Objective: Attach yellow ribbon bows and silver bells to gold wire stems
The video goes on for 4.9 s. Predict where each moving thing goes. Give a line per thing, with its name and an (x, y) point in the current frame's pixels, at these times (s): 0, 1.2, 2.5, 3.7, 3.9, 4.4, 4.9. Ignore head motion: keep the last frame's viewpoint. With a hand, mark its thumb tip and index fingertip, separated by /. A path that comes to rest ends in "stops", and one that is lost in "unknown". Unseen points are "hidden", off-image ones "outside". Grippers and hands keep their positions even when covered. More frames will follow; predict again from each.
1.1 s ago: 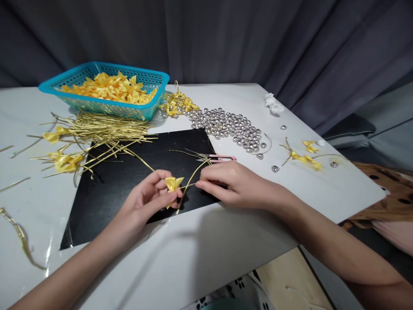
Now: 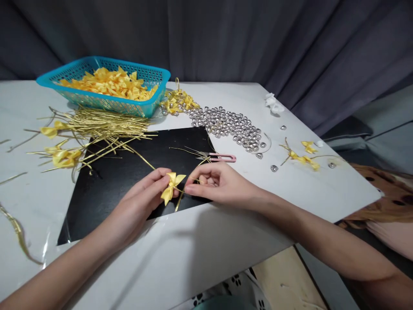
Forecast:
yellow ribbon bow with silver bell: (172, 186) (166, 181) (174, 184) (180, 184) (172, 181) (173, 184) (182, 195)
thin yellow thread with needle: (181, 190) (195, 167) (187, 191) (194, 194) (190, 186) (183, 187) (196, 183)
left hand: (174, 175)/(174, 177) (173, 169)/(163, 167) (178, 189)/(182, 175) (182, 182)/(180, 179) (175, 180)/(171, 176) (177, 177)/(174, 182) (187, 184)/(179, 191)
right hand: (178, 192)/(186, 191) (220, 151)/(218, 161) (196, 196)/(211, 206) (186, 210)/(181, 186) (180, 196)/(177, 185) (183, 184)/(184, 187) (200, 179)/(200, 184)

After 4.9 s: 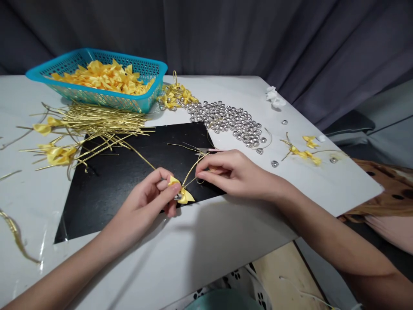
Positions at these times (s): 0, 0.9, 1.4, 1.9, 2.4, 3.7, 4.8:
yellow ribbon bow with silver bell: (180, 192) (184, 195) (189, 197) (187, 193) (179, 186) (183, 188) (182, 193)
thin yellow thread with needle: (195, 179) (194, 164) (191, 177) (195, 181) (205, 170) hidden hidden
left hand: (185, 181)/(177, 188) (189, 192)/(184, 199) (192, 196)/(183, 198) (183, 186)/(181, 197) (182, 189)/(171, 199) (178, 179)/(176, 178) (184, 196)/(184, 191)
right hand: (198, 175)/(198, 180) (186, 189)/(189, 194) (189, 175)/(188, 174) (193, 180)/(199, 183) (209, 148)/(213, 159) (179, 200)/(192, 195) (182, 208)/(193, 197)

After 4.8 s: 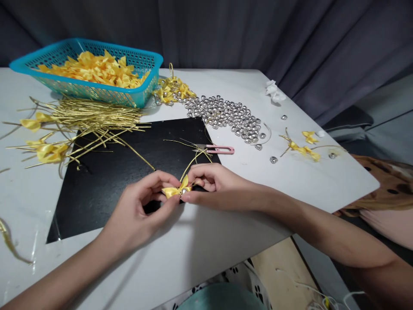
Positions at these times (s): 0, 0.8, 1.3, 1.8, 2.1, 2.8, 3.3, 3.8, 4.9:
yellow ribbon bow with silver bell: (179, 190) (180, 188) (183, 182) (180, 184) (182, 183) (182, 187) (182, 188) (180, 180) (184, 181)
thin yellow thread with needle: hidden (191, 180) (195, 170) (195, 175) (198, 172) (198, 171) (204, 164) (191, 204) hidden
left hand: (181, 194)/(180, 188) (178, 190)/(177, 186) (178, 186)/(174, 188) (183, 189)/(184, 183) (182, 188)/(184, 184) (180, 191)/(177, 184) (181, 191)/(180, 189) (182, 185)/(179, 180) (183, 190)/(171, 181)
right hand: (179, 206)/(190, 194) (197, 174)/(195, 181) (200, 165)/(200, 172) (186, 182)/(186, 184) (189, 178)/(191, 182) (201, 163)/(204, 167) (213, 139)/(216, 144) (171, 198)/(184, 195) (176, 203)/(195, 191)

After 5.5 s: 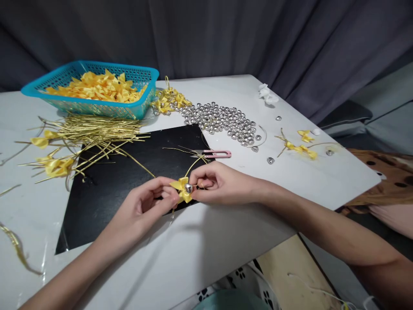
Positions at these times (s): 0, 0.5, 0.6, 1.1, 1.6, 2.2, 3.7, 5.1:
yellow ribbon bow with silver bell: (184, 189) (179, 195) (181, 195) (183, 193) (179, 190) (179, 195) (185, 227) (174, 191)
thin yellow thread with needle: hidden hidden hidden hidden hidden hidden (209, 188) (195, 166)
left hand: (183, 194)/(183, 193) (180, 194)/(175, 207) (180, 193)/(176, 208) (185, 198)/(181, 204) (180, 193)/(175, 204) (182, 196)/(181, 207) (192, 227)/(196, 214) (172, 185)/(170, 183)
right hand: (193, 199)/(197, 197) (175, 200)/(185, 194) (176, 197)/(186, 194) (181, 197)/(191, 194) (181, 193)/(186, 193) (175, 215)/(186, 203) (207, 172)/(221, 181) (204, 148)/(202, 140)

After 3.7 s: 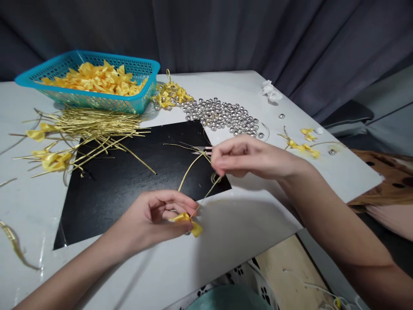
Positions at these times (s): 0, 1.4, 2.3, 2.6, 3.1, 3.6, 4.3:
yellow ribbon bow with silver bell: (187, 224) (176, 188) (178, 188) (179, 190) (179, 189) (178, 188) (172, 189)
thin yellow thread with needle: (212, 185) (196, 163) hidden hidden hidden hidden (197, 169)
left hand: (194, 225)/(197, 211) (173, 182)/(171, 180) (176, 184)/(164, 184) (174, 180)/(162, 178) (172, 181)/(165, 179) (171, 184)/(172, 184) (181, 189)/(176, 176)
right hand: (210, 168)/(225, 178) (206, 145)/(204, 136) (167, 208)/(183, 198) (171, 210)/(187, 198) (172, 208)/(185, 195) (175, 198)/(183, 193) (202, 178)/(211, 190)

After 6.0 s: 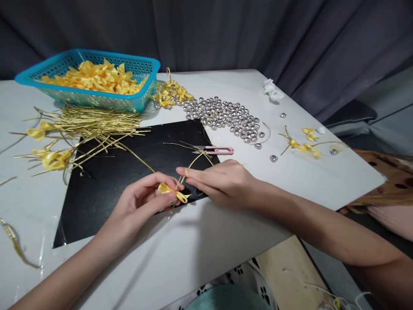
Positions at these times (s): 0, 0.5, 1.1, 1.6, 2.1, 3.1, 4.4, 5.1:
yellow ribbon bow with silver bell: (174, 193) (169, 194) (168, 201) (171, 203) (182, 195) (175, 195) (181, 194) (181, 192)
thin yellow thread with needle: (181, 180) (180, 183) (185, 194) (187, 195) (193, 173) (189, 177) (182, 169) (193, 178)
left hand: (177, 189)/(178, 189) (174, 192)/(174, 197) (172, 194)/(169, 205) (179, 197)/(174, 208) (189, 206)/(186, 201) (180, 203)/(167, 204) (182, 187)/(174, 184) (178, 187)/(169, 186)
right hand: (195, 179)/(178, 175) (198, 178)/(183, 177) (193, 190)/(211, 199) (198, 188)/(233, 198) (198, 156)/(208, 168) (189, 165)/(199, 175) (176, 190)/(177, 190) (190, 165)/(201, 166)

